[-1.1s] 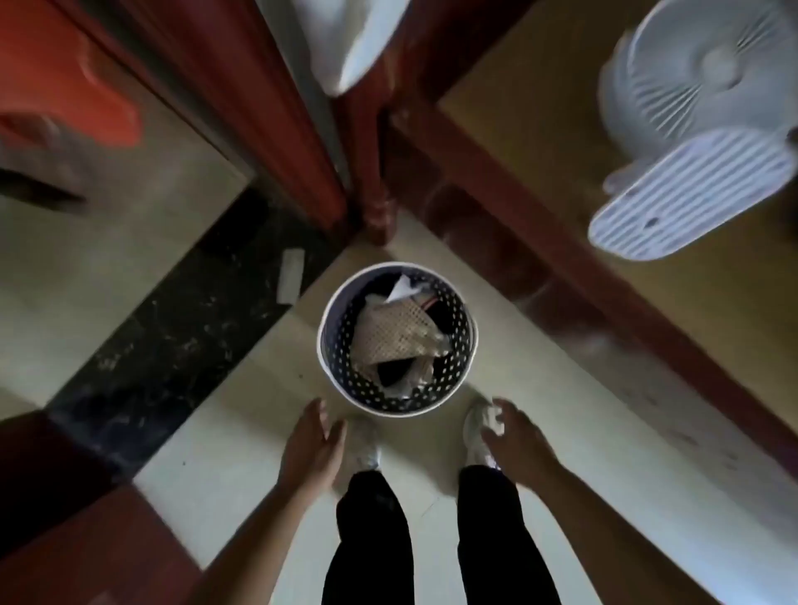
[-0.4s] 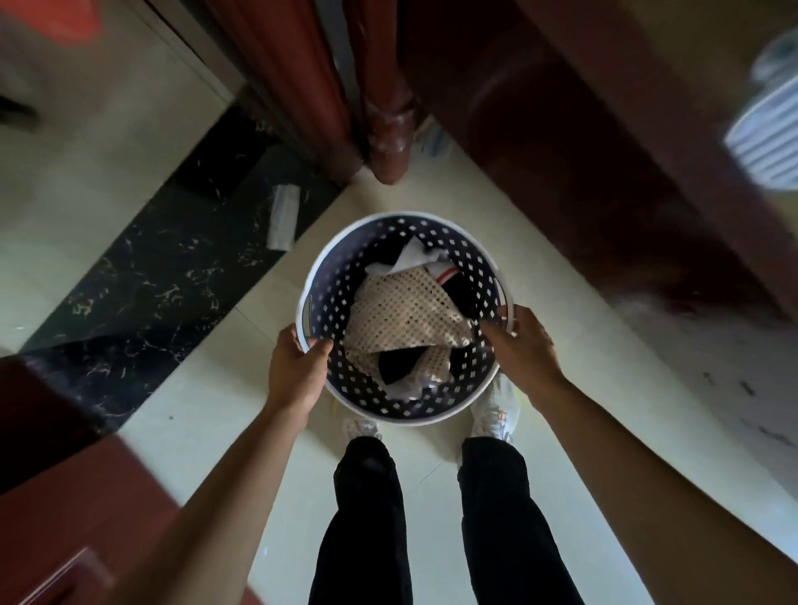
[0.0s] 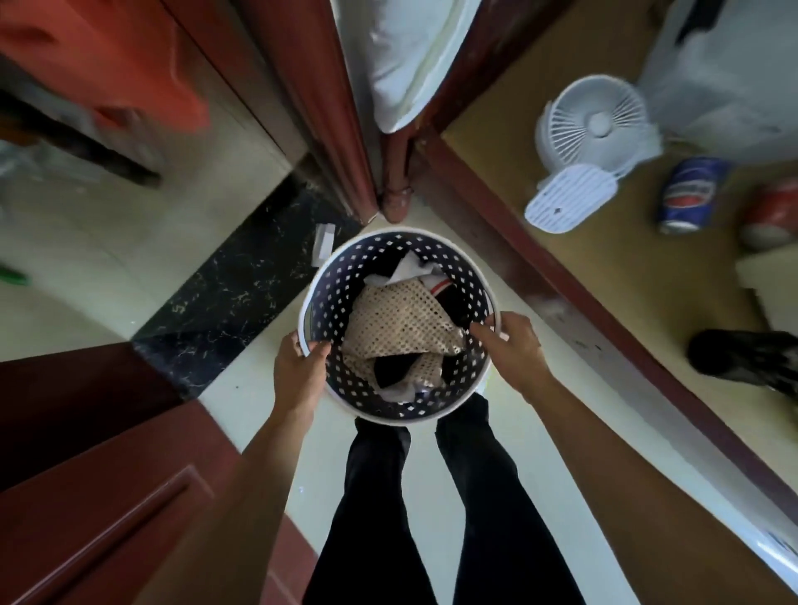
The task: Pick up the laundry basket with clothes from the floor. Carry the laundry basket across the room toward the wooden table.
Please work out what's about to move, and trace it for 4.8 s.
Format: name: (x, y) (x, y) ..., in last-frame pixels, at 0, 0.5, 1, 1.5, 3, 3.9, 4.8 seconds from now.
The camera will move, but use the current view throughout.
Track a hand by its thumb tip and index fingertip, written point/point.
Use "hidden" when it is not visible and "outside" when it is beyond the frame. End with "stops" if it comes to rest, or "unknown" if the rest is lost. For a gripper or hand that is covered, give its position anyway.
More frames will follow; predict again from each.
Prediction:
perforated laundry basket with clothes: (399, 326) (496, 411) outside outside outside outside outside
left hand: (328, 343)/(319, 341) (200, 457)/(182, 301) outside unknown
right hand: (472, 323)/(480, 335) (783, 499)/(765, 456) outside outside unknown

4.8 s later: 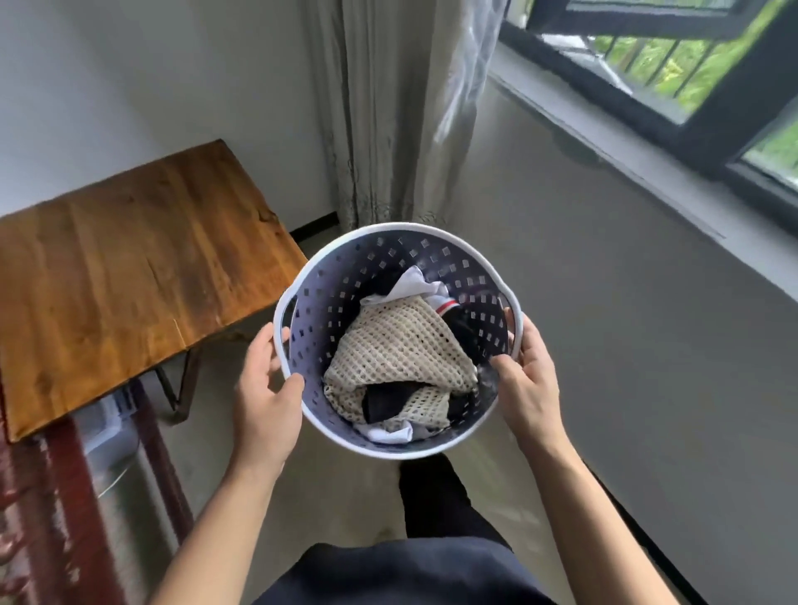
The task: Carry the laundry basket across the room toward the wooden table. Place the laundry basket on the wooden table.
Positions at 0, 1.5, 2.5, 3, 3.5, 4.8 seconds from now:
perforated laundry basket with clothes: (398, 339) (69, 209) (41, 194) outside outside outside
left hand: (297, 374)/(289, 316) (15, 258)/outside outside outside outside outside
right hand: (494, 368)/(488, 312) (142, 201)/(136, 178) (74, 207)/(105, 153) outside/(29, 150) outside/(15, 160) outside/(4, 168)

